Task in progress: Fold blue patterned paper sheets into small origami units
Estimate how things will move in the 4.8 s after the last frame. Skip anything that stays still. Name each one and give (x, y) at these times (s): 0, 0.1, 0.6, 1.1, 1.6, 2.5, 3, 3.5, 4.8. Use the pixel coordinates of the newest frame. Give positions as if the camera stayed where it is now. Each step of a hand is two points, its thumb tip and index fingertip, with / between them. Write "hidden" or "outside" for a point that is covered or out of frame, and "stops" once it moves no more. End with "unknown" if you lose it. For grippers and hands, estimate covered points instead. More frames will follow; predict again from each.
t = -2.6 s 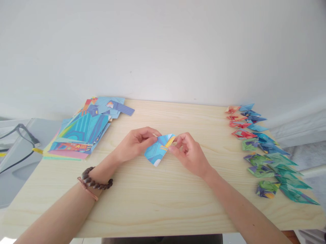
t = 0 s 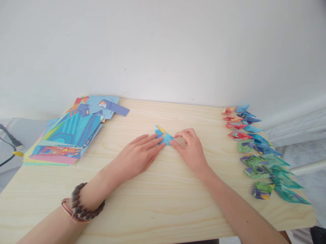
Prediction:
small blue patterned origami paper: (164, 137) (164, 137) (164, 137) (164, 136) (164, 137) (165, 141) (165, 141) (165, 144) (165, 148)
left hand: (157, 154)/(167, 146) (157, 154)/(167, 146) (157, 154)/(167, 146) (157, 154)/(166, 146) (157, 153)/(165, 147) (160, 156)/(167, 150) (159, 157)/(167, 150) (160, 158)/(167, 153) (158, 148)/(162, 139)
right hand: (172, 141)/(174, 139) (172, 142)/(173, 140) (174, 143)/(170, 141) (174, 145)/(171, 144) (174, 152)/(171, 142) (176, 146)/(176, 137) (181, 143)/(178, 136) (187, 142)/(180, 135) (175, 147)/(171, 142)

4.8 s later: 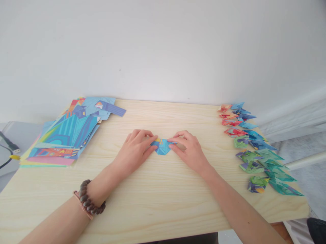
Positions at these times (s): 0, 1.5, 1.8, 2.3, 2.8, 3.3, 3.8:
left hand: (155, 146)/(159, 138) (155, 145)/(159, 145) (155, 146)/(160, 144) (148, 148)/(161, 149) (145, 155)/(152, 152) (158, 146)/(149, 150) (156, 146)/(148, 150)
right hand: (172, 145)/(168, 141) (172, 147)/(168, 145) (172, 147)/(171, 147) (177, 149)/(170, 148) (178, 149)/(173, 148) (166, 143)/(170, 149) (171, 143)/(174, 150)

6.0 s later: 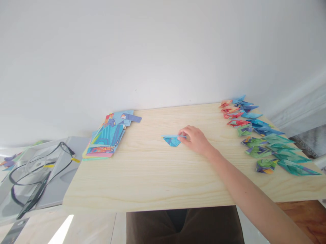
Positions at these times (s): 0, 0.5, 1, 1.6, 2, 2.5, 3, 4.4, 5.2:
right hand: (179, 138)/(180, 136) (180, 138)/(179, 137) (180, 139)/(179, 136) (180, 137)/(179, 132) (179, 139)/(179, 138) (177, 142)/(176, 143) (182, 139)/(184, 140) (179, 138)/(176, 138) (181, 137)/(183, 138)

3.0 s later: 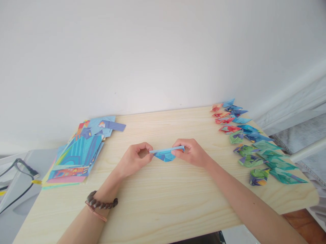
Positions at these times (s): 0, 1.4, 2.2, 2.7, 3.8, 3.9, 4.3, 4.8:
small blue patterned origami paper: (166, 154) (162, 145) stops
left hand: (153, 154)/(151, 155) (156, 153)/(159, 151) (155, 151)/(154, 152) (156, 149)/(151, 151) (153, 151)/(163, 151) (153, 151)/(163, 151) (147, 151)/(163, 151) (146, 152)/(163, 152)
right hand: (174, 152)/(175, 153) (171, 149)/(166, 148) (172, 147)/(175, 147) (173, 146)/(177, 147) (169, 147)/(168, 145) (168, 148)/(168, 145) (174, 148)/(169, 144) (181, 146)/(172, 144)

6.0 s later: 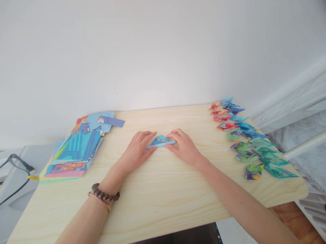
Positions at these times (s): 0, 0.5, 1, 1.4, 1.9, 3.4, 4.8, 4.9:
small blue patterned origami paper: (160, 142) (162, 144) (159, 145) (160, 144) (159, 150) (156, 148) (155, 152) (155, 151)
left hand: (155, 148)/(158, 134) (155, 146)/(157, 146) (157, 147)/(158, 147) (156, 150)/(160, 149) (159, 156)/(159, 156) unknown
right hand: (167, 146)/(166, 139) (167, 145)/(167, 144) (165, 149)/(165, 148) (165, 149)/(169, 151) (164, 154)/(167, 155) (164, 155)/(168, 154) (167, 146)/(166, 148) (167, 145)/(166, 148)

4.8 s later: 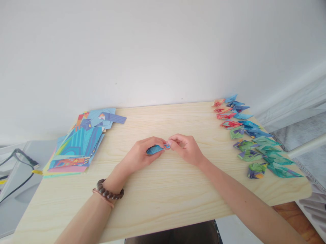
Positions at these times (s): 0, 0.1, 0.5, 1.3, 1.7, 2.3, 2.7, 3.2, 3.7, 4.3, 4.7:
small blue patterned origami paper: (157, 148) (157, 148) (154, 142) (155, 143) (156, 145) (157, 144) (155, 144) (155, 146) stops
left hand: (161, 151)/(166, 148) (161, 150)/(165, 148) (160, 144)/(160, 142) (162, 144)/(162, 143) (161, 147)/(162, 144) (160, 146)/(162, 142) (161, 146)/(161, 140) (161, 148)/(165, 145) (161, 147)/(162, 145) (163, 146)/(160, 143) (163, 147)/(162, 149)
right hand: (170, 142)/(168, 145) (169, 142)/(168, 145) (171, 143)/(170, 139) (169, 143)/(165, 141) (167, 144)/(166, 144) (167, 144)/(168, 139) (168, 144)/(167, 141) (167, 146)/(165, 143) stops

